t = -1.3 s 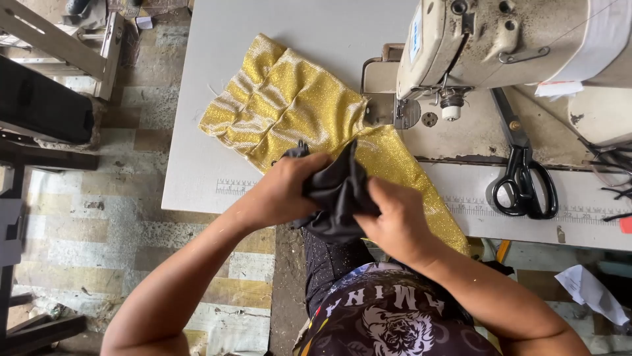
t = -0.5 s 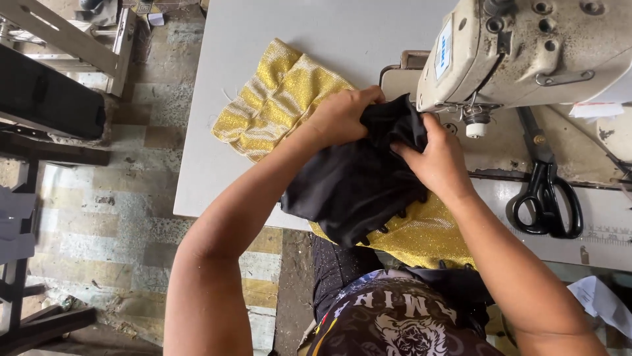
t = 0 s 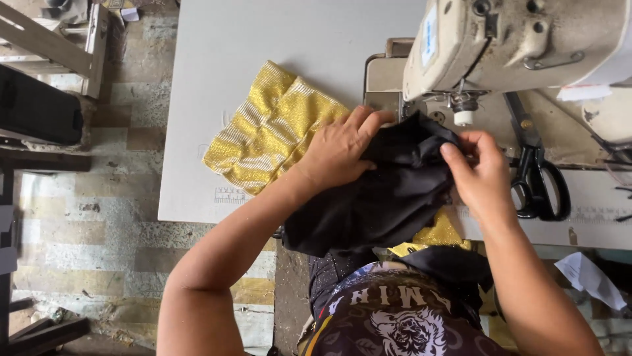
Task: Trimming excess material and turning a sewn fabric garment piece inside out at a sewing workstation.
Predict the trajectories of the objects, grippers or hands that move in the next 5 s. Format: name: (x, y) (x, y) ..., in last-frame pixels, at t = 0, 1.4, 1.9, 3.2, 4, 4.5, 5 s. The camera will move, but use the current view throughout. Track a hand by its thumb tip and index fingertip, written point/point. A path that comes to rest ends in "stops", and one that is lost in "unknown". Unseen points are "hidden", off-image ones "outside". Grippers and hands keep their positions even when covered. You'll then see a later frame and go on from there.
gold and black fabric garment piece: (341, 178) (335, 178) (334, 185) (335, 187) (341, 183) (342, 191) (331, 193)
left hand: (372, 169)/(388, 115) (370, 182)/(371, 168) (372, 180)/(372, 167) (357, 171)/(385, 155) (381, 167)/(379, 161) (376, 155)/(379, 151) (372, 160)/(366, 156)
right hand: (445, 149)/(461, 141) (386, 192)/(387, 190) (384, 188)/(389, 176) (388, 197)/(387, 195) (395, 202)/(395, 195) (398, 189)/(407, 182) (390, 190)/(392, 187)

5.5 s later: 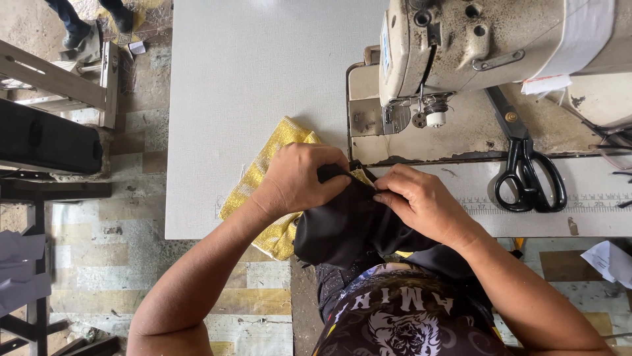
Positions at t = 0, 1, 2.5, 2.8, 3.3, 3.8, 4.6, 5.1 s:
gold and black fabric garment piece: (321, 206) (320, 212) (342, 186) (343, 182) (340, 171) (342, 163) (341, 161) (336, 153)
left hand: (345, 179)/(346, 172) (351, 194)/(345, 185) (377, 134)/(374, 123) (365, 102)/(366, 103) (375, 125)/(376, 125) (374, 116)/(374, 114) (404, 160)/(393, 132) (401, 156)/(390, 129)
right hand: (377, 196)/(376, 193) (371, 203)/(370, 200) (390, 173)/(386, 152) (388, 171)/(387, 153) (399, 160)/(394, 136) (397, 151)/(397, 132) (405, 116)/(413, 111) (390, 118)/(397, 111)

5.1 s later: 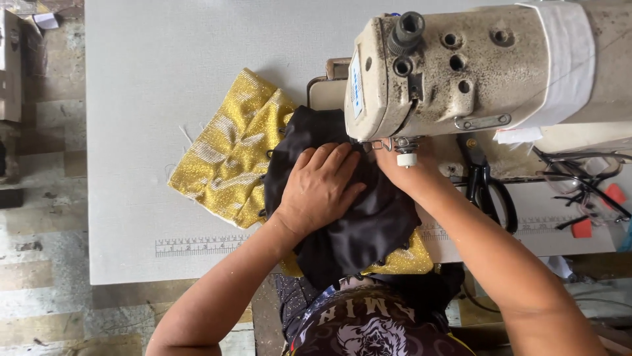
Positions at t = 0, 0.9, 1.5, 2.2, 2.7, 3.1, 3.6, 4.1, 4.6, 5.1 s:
gold and black fabric garment piece: (296, 178) (292, 179) (291, 179) (295, 172) (298, 167) (298, 166) (272, 184) (261, 167) stops
left hand: (366, 186)/(355, 155) (357, 176)/(353, 171) (348, 179)/(352, 172) (350, 189)/(355, 176) (352, 174)/(356, 161) (291, 282)/(280, 293) (207, 215)/(195, 206) (313, 186)/(306, 161) (307, 195)/(303, 161) (359, 221)/(356, 176)
right hand: (354, 138)/(361, 129) (390, 196)/(373, 199) (387, 180)/(375, 186) (385, 180)/(365, 170) (387, 160)/(372, 159) (390, 173)/(378, 161) (359, 182)/(355, 184) (359, 172)/(359, 162) (348, 166)/(333, 164) (360, 193)/(368, 198)

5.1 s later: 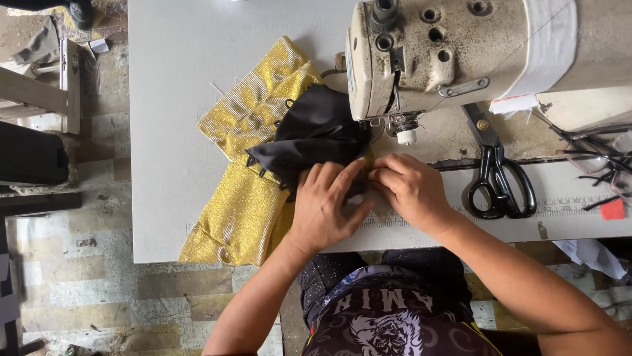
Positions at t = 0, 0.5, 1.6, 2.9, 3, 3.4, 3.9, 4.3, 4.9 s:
gold and black fabric garment piece: (276, 158) (283, 154) (286, 149) (286, 148) (288, 147) (287, 147) (285, 147) (284, 147) (281, 136)
left hand: (367, 204)/(362, 159) (372, 189)/(364, 147) (375, 187)/(370, 150) (380, 189)/(372, 165) (380, 185)/(373, 163) (368, 174)/(370, 168) (368, 181)/(371, 169) (366, 189)/(373, 167) (359, 178)/(367, 156)
right hand: (371, 179)/(378, 183) (385, 195)/(379, 188) (376, 200)/(379, 186) (379, 196)/(383, 186) (379, 196)/(382, 185) (378, 195)/(380, 182) (401, 170)/(389, 170) (401, 174)/(386, 169) (399, 166)/(379, 156)

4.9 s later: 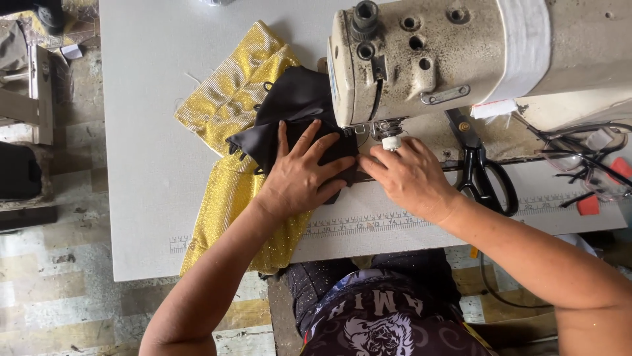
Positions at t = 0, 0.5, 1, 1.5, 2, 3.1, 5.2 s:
gold and black fabric garment piece: (265, 143) (261, 137) (264, 138) (261, 135) (260, 134) (255, 123) (203, 218)
left hand: (345, 184)/(352, 162) (352, 159)/(344, 156) (363, 169)/(350, 164) (361, 185)/(349, 163) (357, 184)/(347, 162) (348, 165)/(342, 146) (304, 226)/(269, 194)
right hand: (384, 170)/(364, 161) (378, 138)/(372, 144) (368, 143)/(370, 151) (385, 150)/(365, 151) (393, 152)/(365, 143) (610, 125)/(595, 117) unknown

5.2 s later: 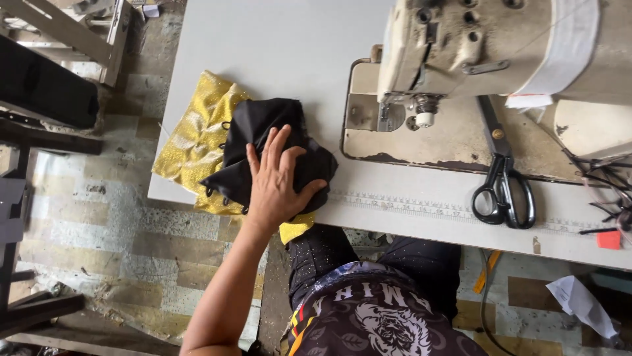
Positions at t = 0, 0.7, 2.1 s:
large black-handled scissors: (501, 161) (427, 252) (377, 195)
left hand: (326, 186)/(303, 150) (317, 190)/(298, 171) (293, 128)/(301, 124)

